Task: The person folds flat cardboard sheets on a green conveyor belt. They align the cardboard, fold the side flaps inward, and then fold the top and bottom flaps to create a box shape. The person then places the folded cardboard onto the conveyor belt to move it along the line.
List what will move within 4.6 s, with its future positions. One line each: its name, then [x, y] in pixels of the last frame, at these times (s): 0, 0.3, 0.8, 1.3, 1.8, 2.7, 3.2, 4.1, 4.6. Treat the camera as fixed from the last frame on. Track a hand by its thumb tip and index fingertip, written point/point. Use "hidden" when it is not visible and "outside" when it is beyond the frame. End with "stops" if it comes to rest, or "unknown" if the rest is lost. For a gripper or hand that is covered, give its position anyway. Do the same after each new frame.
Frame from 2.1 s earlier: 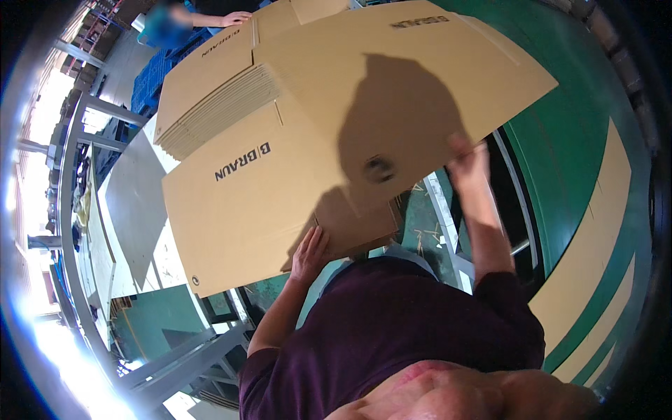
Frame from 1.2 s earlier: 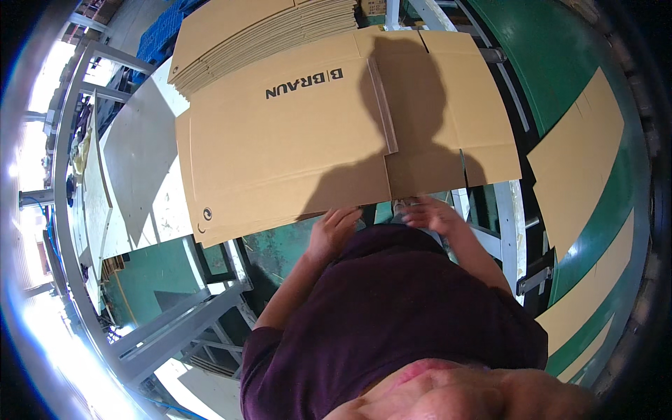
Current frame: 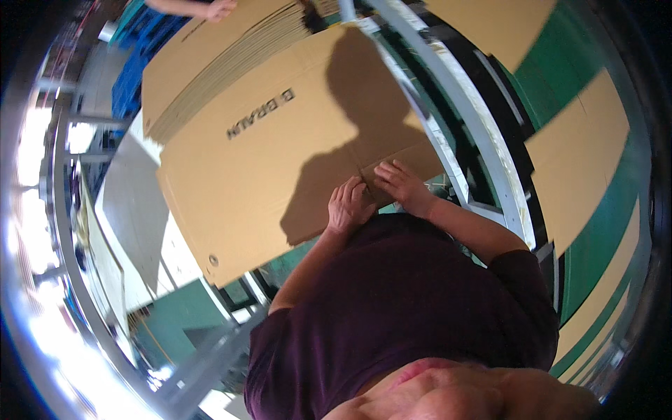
B. Braun printed cardboard sheet: [578, 160] [578, 160] [562, 76] [575, 68] [526, 58] [330, 143] [331, 143] [297, 148] [288, 152]
B. Braun printed cardboard sheet: [605, 283] [605, 283] [605, 283] [605, 283] [605, 283] [605, 283] [605, 283] [605, 283] [568, 136]
left hand: [371, 203]/[365, 184] [367, 206]/[358, 185] [353, 208]/[343, 188] [350, 210]/[348, 187] [356, 211]/[351, 187] [362, 222]/[362, 211] [391, 210]/[393, 192] [381, 198]/[375, 183] [366, 208]/[355, 190]
right hand: [390, 191]/[378, 181] [520, 179]/[529, 165] [542, 142]/[546, 132] [623, 106]/[631, 122] [527, 112]/[523, 105] [338, 228]/[331, 223] [510, 144]/[512, 136] [393, 187]/[384, 177] [545, 214]/[561, 207]

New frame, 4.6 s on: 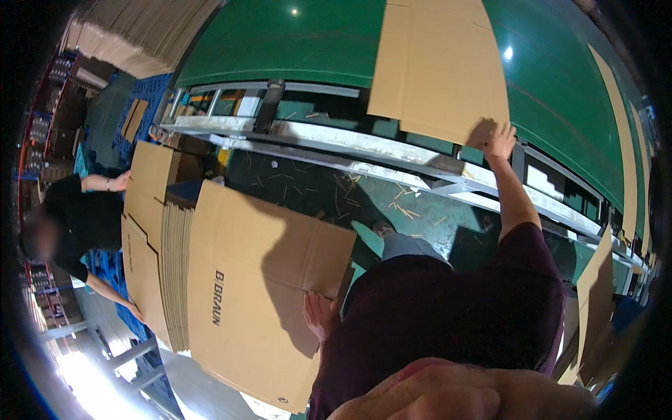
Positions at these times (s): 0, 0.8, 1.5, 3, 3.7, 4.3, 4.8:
B. Braun printed cardboard sheet: [441, 65] [369, 45] [235, 152] [262, 290] [261, 299] [264, 293] [261, 286]
left hand: [336, 300]/[317, 295] [333, 298]/[317, 293] [338, 297]/[319, 288] [340, 291]/[327, 286] [342, 288]/[319, 281] [347, 281]/[331, 274] [340, 288]/[320, 279]
right hand: [492, 142]/[499, 121] outside [292, 136]/[288, 130] [348, 176]/[345, 157] [334, 271]/[320, 271] [242, 176]/[254, 172] [261, 200]/[257, 188]

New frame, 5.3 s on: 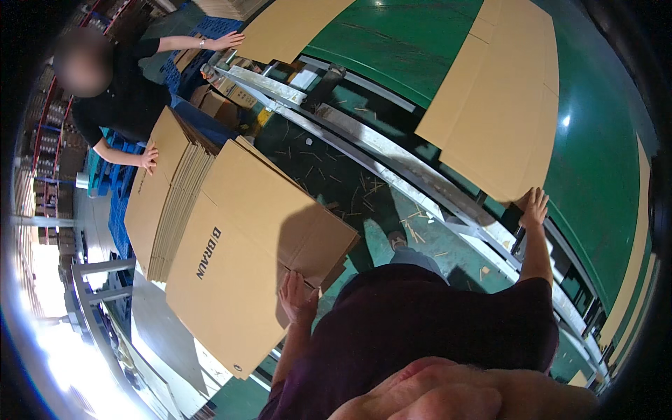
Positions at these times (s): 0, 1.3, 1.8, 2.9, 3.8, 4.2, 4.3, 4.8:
B. Braun printed cardboard sheet: [497, 100] [377, 102] [291, 113] [240, 285] [239, 274] [241, 275] [241, 272] [243, 265]
left hand: [317, 289]/[300, 276] [319, 279]/[305, 269] [327, 272]/[310, 258] [320, 328]/[316, 322] [322, 287]/[313, 280] [321, 288]/[306, 278] [321, 288]/[306, 278] [327, 291]/[315, 278]
right hand: [528, 207]/[534, 188] [466, 107]/[459, 112] [473, 84]/[461, 79] [310, 304]/[318, 311] [315, 280]/[306, 274] [321, 279]/[308, 274] [323, 277]/[309, 273] [271, 150]/[280, 156]

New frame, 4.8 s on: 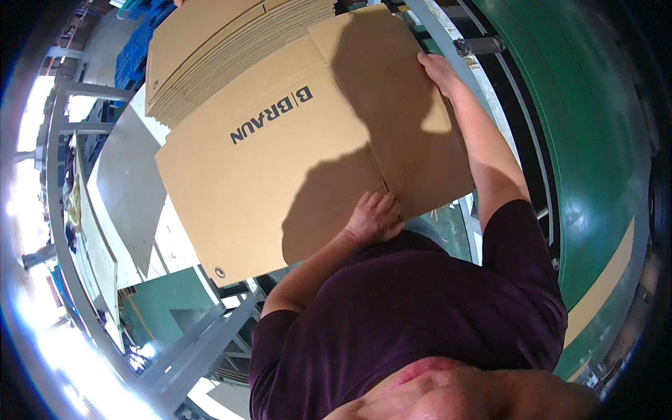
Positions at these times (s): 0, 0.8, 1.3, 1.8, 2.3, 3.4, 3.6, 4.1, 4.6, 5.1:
B. Braun printed cardboard sheet: [604, 283] [604, 283] [604, 283] [586, 187] [627, 168] [575, 94] [577, 86] [348, 202] [345, 196] [394, 195]
left hand: [399, 225]/[397, 206] [400, 226]/[401, 206] [389, 229]/[388, 207] [364, 222]/[359, 203] [369, 218]/[362, 198] [376, 221]/[377, 201] [384, 219]/[382, 200] [392, 214]/[388, 197] [378, 260]/[379, 245] [399, 225]/[399, 208]
right hand: [419, 53]/[415, 64] [418, 70]/[425, 76] [443, 134]/[450, 125] [542, 259]/[556, 255] [581, 223]/[592, 216] [595, 114]/[593, 112] [611, 119]/[609, 116] [416, 225]/[403, 218] [408, 216]/[398, 226] [530, 162]/[538, 155]

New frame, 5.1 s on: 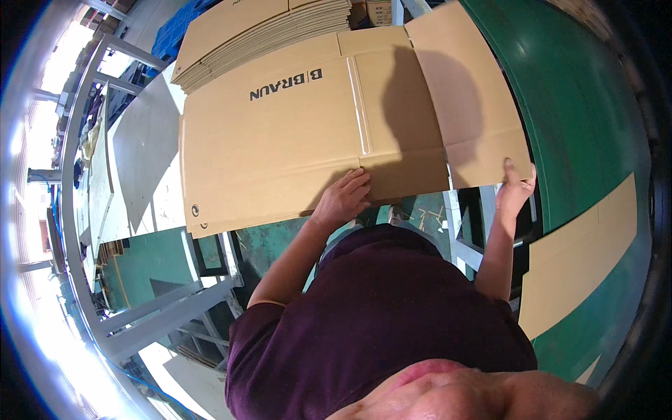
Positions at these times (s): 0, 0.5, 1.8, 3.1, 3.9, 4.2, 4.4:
B. Braun printed cardboard sheet: [336, 126] [305, 129] [290, 109] [319, 120] stops
B. Braun printed cardboard sheet: [588, 370] [588, 370] [588, 370] [588, 370] [570, 301] [578, 298] [577, 289]
left hand: [367, 205]/[368, 187] [373, 200]/[371, 183] [380, 212]/[387, 200] [335, 187]/[344, 171] [327, 175]/[335, 155] [302, 178]/[309, 160] [315, 182]/[318, 158]
right hand: [503, 161]/[512, 156] [379, 193]/[376, 184] [434, 74]/[441, 89] [526, 254]/[536, 256] [509, 348]/[503, 350] stops

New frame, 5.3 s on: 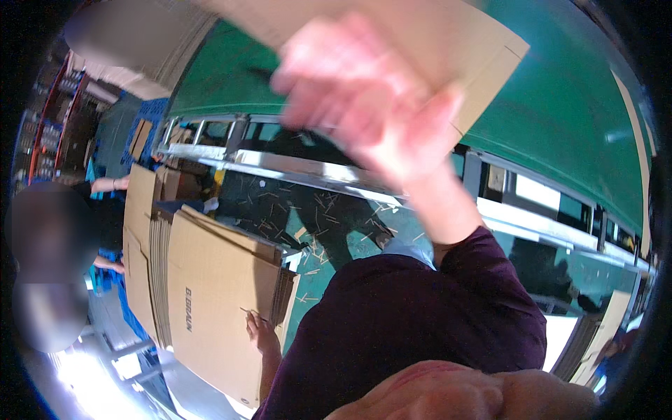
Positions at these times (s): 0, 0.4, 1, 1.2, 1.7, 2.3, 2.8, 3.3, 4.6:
B. Braun printed cardboard sheet: [420, 47] [368, 73] [190, 201] [194, 308] [192, 352] [183, 332] [183, 339] [180, 342] [176, 308]
left hand: [267, 320]/[254, 310] [271, 321]/[255, 311] [276, 316]/[258, 307] [280, 311]/[265, 304] [292, 319]/[287, 314] [278, 310]/[264, 303] [279, 303]/[269, 301] [279, 305]/[270, 298] [268, 291]/[255, 284]
right hand: [345, 151]/[336, 132] [384, 139]/[408, 123] [250, 213]/[247, 209] [280, 304]/[267, 305] [267, 314]/[272, 319] [261, 196]/[261, 183] [274, 296]/[263, 296] [250, 249]/[239, 239] [248, 233]/[244, 222]

